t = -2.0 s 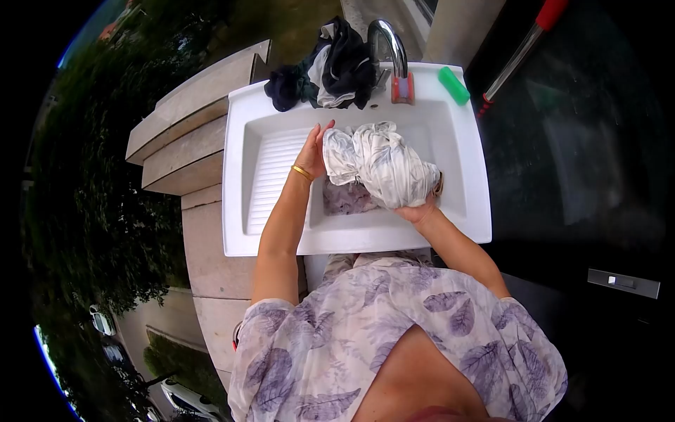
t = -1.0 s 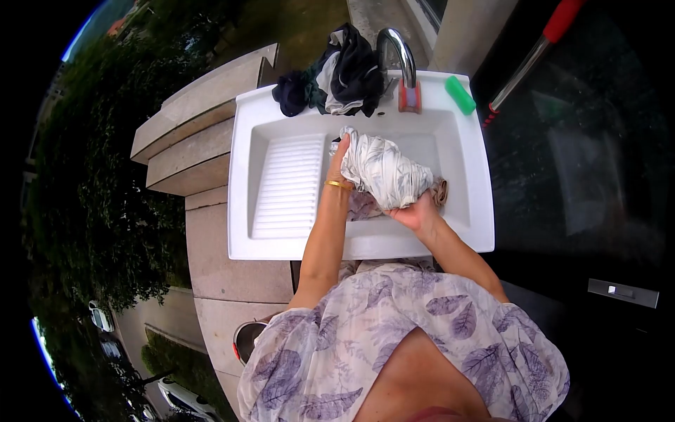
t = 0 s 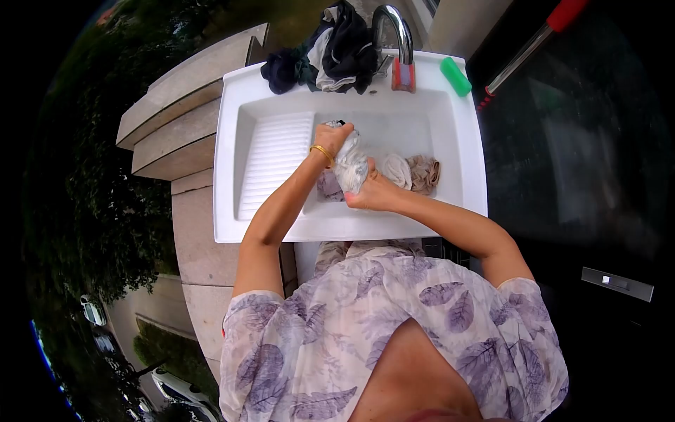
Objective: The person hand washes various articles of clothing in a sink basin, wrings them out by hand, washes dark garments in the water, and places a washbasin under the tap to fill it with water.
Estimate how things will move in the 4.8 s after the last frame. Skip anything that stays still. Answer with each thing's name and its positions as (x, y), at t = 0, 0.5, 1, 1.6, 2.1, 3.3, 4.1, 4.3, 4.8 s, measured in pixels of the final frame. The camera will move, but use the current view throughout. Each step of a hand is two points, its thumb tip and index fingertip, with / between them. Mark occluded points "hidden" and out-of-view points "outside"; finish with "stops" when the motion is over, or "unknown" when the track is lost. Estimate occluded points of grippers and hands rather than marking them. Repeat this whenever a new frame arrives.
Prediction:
white patterned garment: (349, 160) (325, 157) (235, 150) (224, 177) stops
small mauve garment: (329, 186) (329, 186) (329, 186) (329, 186) (339, 175) (379, 113) (364, 132) (387, 122) (379, 146)
left hand: (350, 126)/(344, 135) (299, 129)/(324, 129) (223, 152)/(224, 140) (213, 169)/(208, 193) (217, 176)/(208, 215) (324, 126)/(328, 129) (356, 143)/(352, 137) (393, 137)/(387, 141) (371, 113)/(375, 119)
right hand: (351, 196)/(344, 178) (329, 173)/(345, 144) (286, 156)/(296, 119) (407, 177)/(410, 173) (362, 190)/(358, 180) (425, 89)/(435, 99) (409, 149)/(409, 143) (404, 131)/(395, 145) (389, 125)/(368, 132)

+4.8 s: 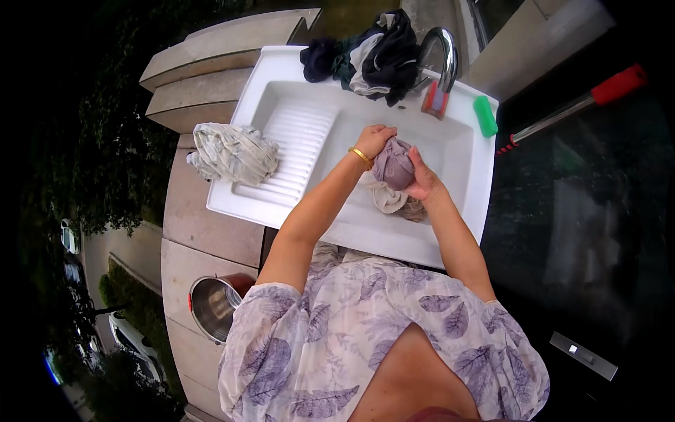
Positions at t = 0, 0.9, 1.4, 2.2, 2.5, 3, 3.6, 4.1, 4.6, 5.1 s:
small mauve garment: (394, 165) (378, 171) (370, 174) (241, 188) (237, 186) stops
white textured towel: (386, 196) (386, 196) (386, 196) (378, 191) (382, 185) (387, 183) (429, 126) (419, 149) (399, 172) (401, 165)
left hand: (395, 128)/(397, 135) (398, 137)/(394, 146) (371, 152)/(371, 153) (228, 193)/(230, 182) (222, 193)/(223, 176) (255, 179)/(254, 166) (402, 190)/(399, 135) (367, 163)/(360, 150) (410, 161)/(404, 155) (440, 176)/(428, 170)
right hand: (409, 146)/(387, 146) (371, 186)/(372, 181) (357, 191)/(373, 175) (355, 173)/(359, 160) (416, 175)/(415, 170) (370, 203)/(372, 193) (464, 62)/(452, 66) (459, 118)/(456, 124) (424, 165)/(397, 171) (419, 157)/(402, 150)

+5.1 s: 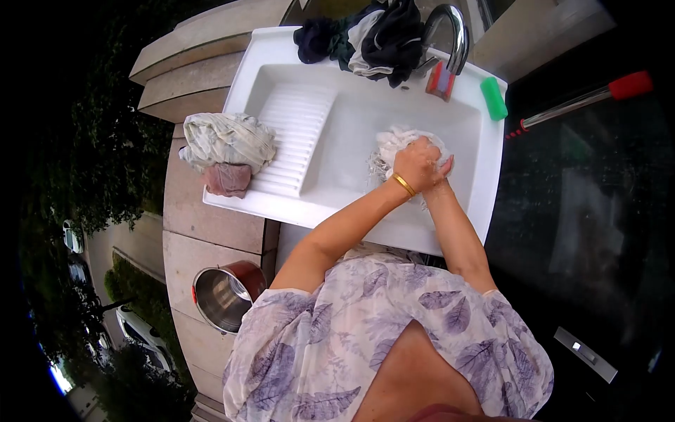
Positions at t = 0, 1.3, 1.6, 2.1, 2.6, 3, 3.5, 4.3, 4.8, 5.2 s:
white textured towel: (406, 150) (399, 134) (429, 175) (395, 139) (381, 150) (386, 147) (391, 162) (398, 170) (388, 161) (385, 154)
left hand: (448, 161)/(435, 155) (399, 128)/(402, 124) (428, 194)/(433, 187) (373, 109)/(385, 120) (366, 99)/(381, 105) (400, 129)/(394, 124) (389, 110)/(388, 99) (405, 108)/(400, 118) (400, 131)/(392, 133) (389, 118)/(383, 120)
right hand: (425, 141)/(407, 133) (421, 143)/(400, 159) (434, 131)/(403, 125) (425, 132)/(402, 119) (410, 144)/(383, 141) (374, 175)/(387, 147) (390, 175)/(386, 157) (391, 183)/(386, 162) (373, 183)/(391, 162) (381, 181)/(404, 151)

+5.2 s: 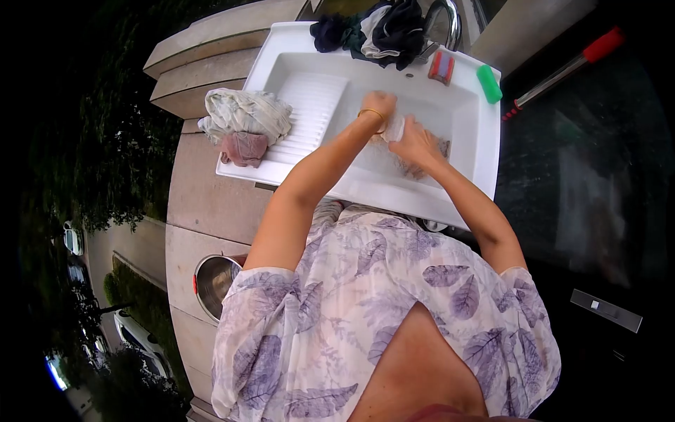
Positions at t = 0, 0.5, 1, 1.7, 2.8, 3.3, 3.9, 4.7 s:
white textured towel: (393, 128) (376, 118) (403, 125) (439, 92) (282, 271) (285, 391) (215, 372) (241, 378)
left hand: (397, 96)/(391, 100) (367, 86)/(387, 101) (405, 119)/(385, 88) (395, 121)/(386, 82) (239, 319)/(238, 302) (280, 412)/(276, 402) (239, 383)/(235, 382) (221, 414)/(218, 419)
right hand: (391, 147)/(411, 123) (378, 134)/(382, 117) (418, 134)/(409, 122) (458, 122)/(458, 104) (291, 263)/(306, 245) (249, 384)/(241, 379) (168, 351)/(169, 348) (296, 306)/(296, 299)

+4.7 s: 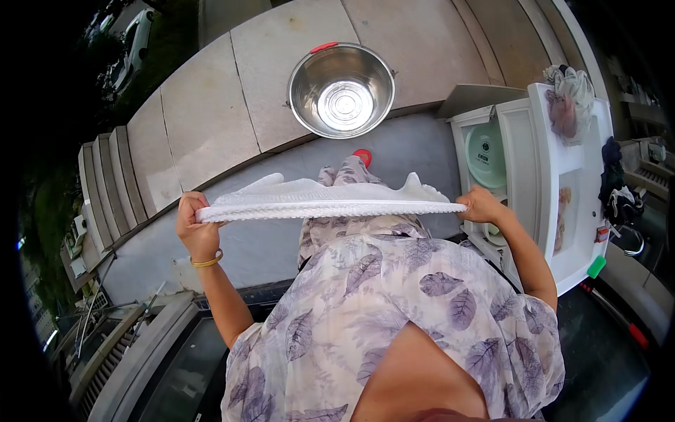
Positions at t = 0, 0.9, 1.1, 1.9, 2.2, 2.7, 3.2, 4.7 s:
white textured towel: (332, 200) (336, 87) (343, 83) (345, 121) (276, 31) stops
tan nylon stocking: (564, 196) (564, 196) (564, 196) (564, 196) (564, 196) (564, 196) (472, 109) (489, 136)
brown sheer garment: (560, 230) (560, 230) (560, 230) (560, 230) (560, 230) (560, 230) (480, 173) (633, 292)
left hand: (217, 207)/(204, 212) (270, 144)/(265, 138) (276, 123)/(275, 118) (308, 110)/(306, 103) (347, 78)/(348, 72) (490, 126)/(495, 125) (463, 111)/(485, 107) (515, 124)/(524, 148)
right hand: (460, 213)/(465, 209) (441, 86)/(441, 87) (402, 67)/(401, 66) (449, 294)/(446, 292) (384, 307)/(382, 305) (511, 261)/(514, 254) (449, 181)/(452, 174) (511, 148)/(516, 143)

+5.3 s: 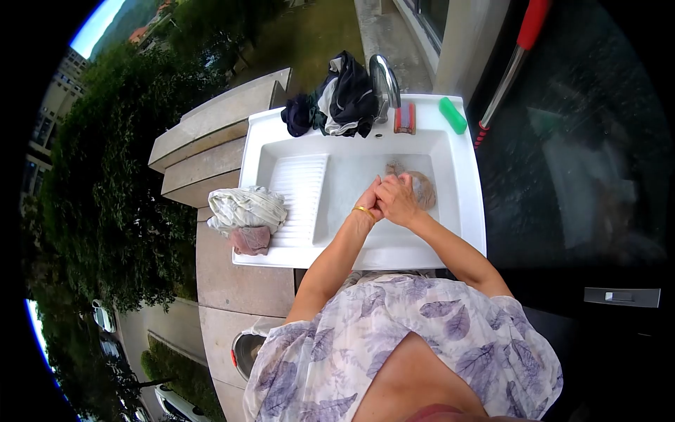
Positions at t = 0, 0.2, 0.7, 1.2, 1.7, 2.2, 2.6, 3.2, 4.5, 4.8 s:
tan nylon stocking: (381, 190) (377, 184) (371, 194) hidden hidden hidden (295, 329) outside outside outside
left hand: (377, 175)/(394, 178) (367, 166)/(376, 180) (369, 175)/(364, 192) (365, 185)/(370, 198) (367, 200)/(369, 210) (381, 205)/(378, 196) (291, 369)/(296, 366) outside outside outside
right hand: (381, 199)/(379, 195) (382, 206)/(376, 200) (403, 205)/(396, 196) (403, 213)/(397, 207) (400, 223)/(394, 218) (381, 206)/(375, 201) (285, 329)/(285, 333) outside outside outside

